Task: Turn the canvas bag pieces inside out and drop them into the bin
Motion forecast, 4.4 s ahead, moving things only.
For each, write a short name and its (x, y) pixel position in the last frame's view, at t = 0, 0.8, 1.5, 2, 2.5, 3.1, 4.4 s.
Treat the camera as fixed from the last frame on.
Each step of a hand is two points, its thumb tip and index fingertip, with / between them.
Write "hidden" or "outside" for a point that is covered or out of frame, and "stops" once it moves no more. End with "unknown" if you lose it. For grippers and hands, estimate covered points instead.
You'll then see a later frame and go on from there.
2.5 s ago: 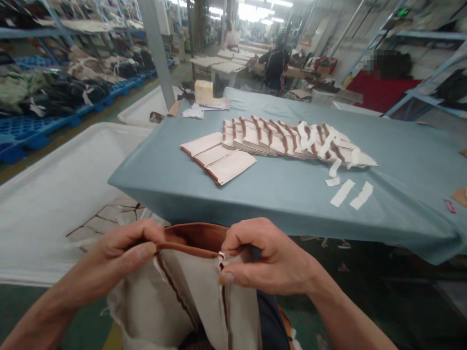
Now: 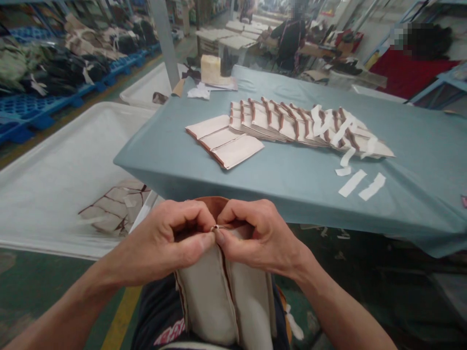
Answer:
cream canvas bag piece with brown lining: (225, 282) (223, 287) (214, 287) (208, 280) (207, 268) (228, 283) (220, 273)
left hand: (208, 232)/(204, 247) (201, 232)/(199, 251) (198, 243)/(205, 242) (202, 239)/(180, 267) (164, 230)/(159, 247) (221, 236)/(219, 249) (208, 218)/(187, 241)
right hand: (217, 235)/(230, 237) (224, 242)/(228, 245) (220, 245)/(221, 253) (209, 249)/(216, 257) (229, 253)/(250, 241) (208, 271)/(248, 248) (211, 232)/(230, 228)

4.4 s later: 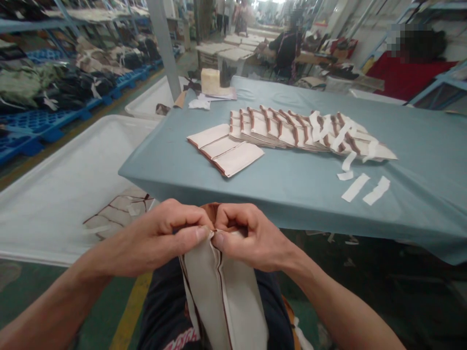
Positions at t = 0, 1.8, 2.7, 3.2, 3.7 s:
cream canvas bag piece with brown lining: (221, 287) (210, 290) (208, 282) (205, 288) (181, 280)
left hand: (209, 230)/(189, 253) (211, 254)/(189, 268) (198, 256)/(187, 271) unknown
right hand: (211, 245)/(231, 240) (213, 257)/(222, 265) (206, 256)/(224, 261) (217, 258)/(234, 250) (229, 238)/(251, 237)

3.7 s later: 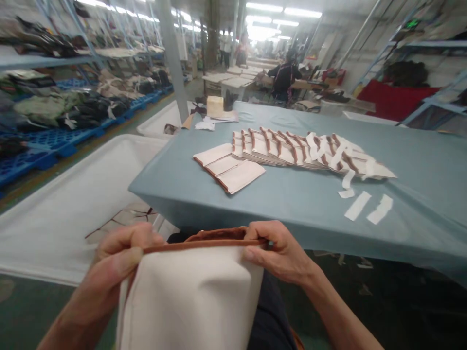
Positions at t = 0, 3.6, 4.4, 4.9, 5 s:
cream canvas bag piece with brown lining: (191, 297) (281, 235) (178, 251) (185, 265) (187, 267)
white fabric strip: (380, 209) (314, 207) (198, 244) (203, 249) (203, 249)
left hand: (144, 247)/(130, 274) (273, 213)/(262, 233) (188, 228)/(193, 248) (189, 239)/(201, 252) (192, 241)/(204, 256)
right hand: (236, 255)/(256, 255) (318, 192)/(313, 208) (186, 236)/(197, 250) (198, 244)/(204, 253) (199, 244)/(206, 253)

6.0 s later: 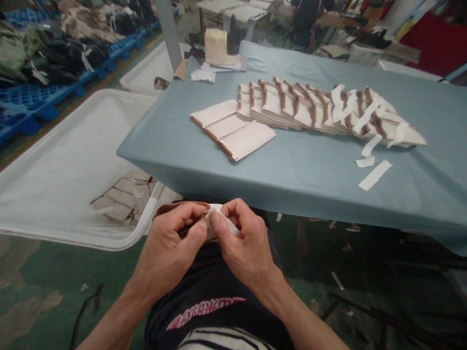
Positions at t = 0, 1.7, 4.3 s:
cream canvas bag piece with brown lining: (198, 224) (221, 261) hidden
white fabric strip: (221, 219) (212, 276) hidden
left hand: (205, 219)/(215, 223) (205, 215)/(186, 249) unknown
right hand: (212, 213)/(222, 226) (226, 236)/(230, 243) (237, 154)/(234, 156)

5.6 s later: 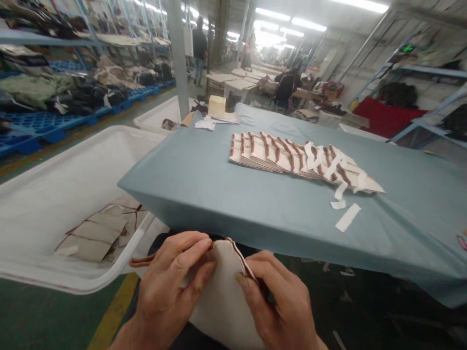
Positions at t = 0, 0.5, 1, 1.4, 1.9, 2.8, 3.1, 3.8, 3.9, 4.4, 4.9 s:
cream canvas bag piece with brown lining: (219, 292) (217, 253) (210, 267) (200, 270) (196, 280) (214, 292) (221, 299) (217, 293) (216, 296) (212, 302) (205, 295)
left hand: (203, 255)/(211, 246) (205, 248)/(210, 251) (205, 263)/(211, 274) (203, 248)/(207, 273) (201, 253)/(189, 288) (201, 277)/(203, 294) (204, 277)/(204, 296) (206, 279)/(207, 295) (209, 279)/(208, 295) (203, 288)/(205, 308) (195, 287)/(196, 307)
right hand: (243, 272)/(236, 283) (237, 262)/(227, 264) (219, 267)/(219, 268) (218, 251)/(215, 264) (217, 255)/(214, 265) (200, 281)/(214, 280) (204, 277)/(214, 283) (215, 276)/(219, 283) (216, 278)/(220, 285) (209, 280)/(207, 270) (202, 262)/(217, 281)

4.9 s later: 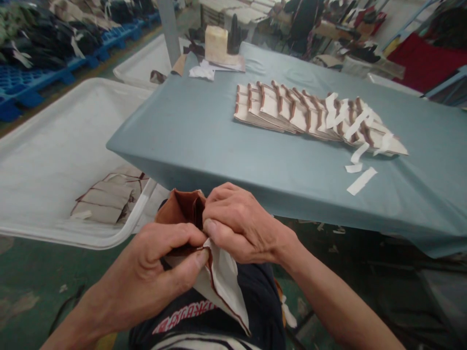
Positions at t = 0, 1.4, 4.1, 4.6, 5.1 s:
cream canvas bag piece with brown lining: (213, 262) (204, 266) hidden hidden (243, 209)
white fabric strip: (362, 181) (362, 181) (372, 172) (388, 164) (288, 189)
left hand: (200, 249)/(202, 267) (188, 240)/(188, 258) unknown
right hand: (207, 225)/(224, 243) (198, 247)/(212, 254) (378, 165)/(385, 167) (381, 158)/(380, 161) (285, 188)/(291, 198)

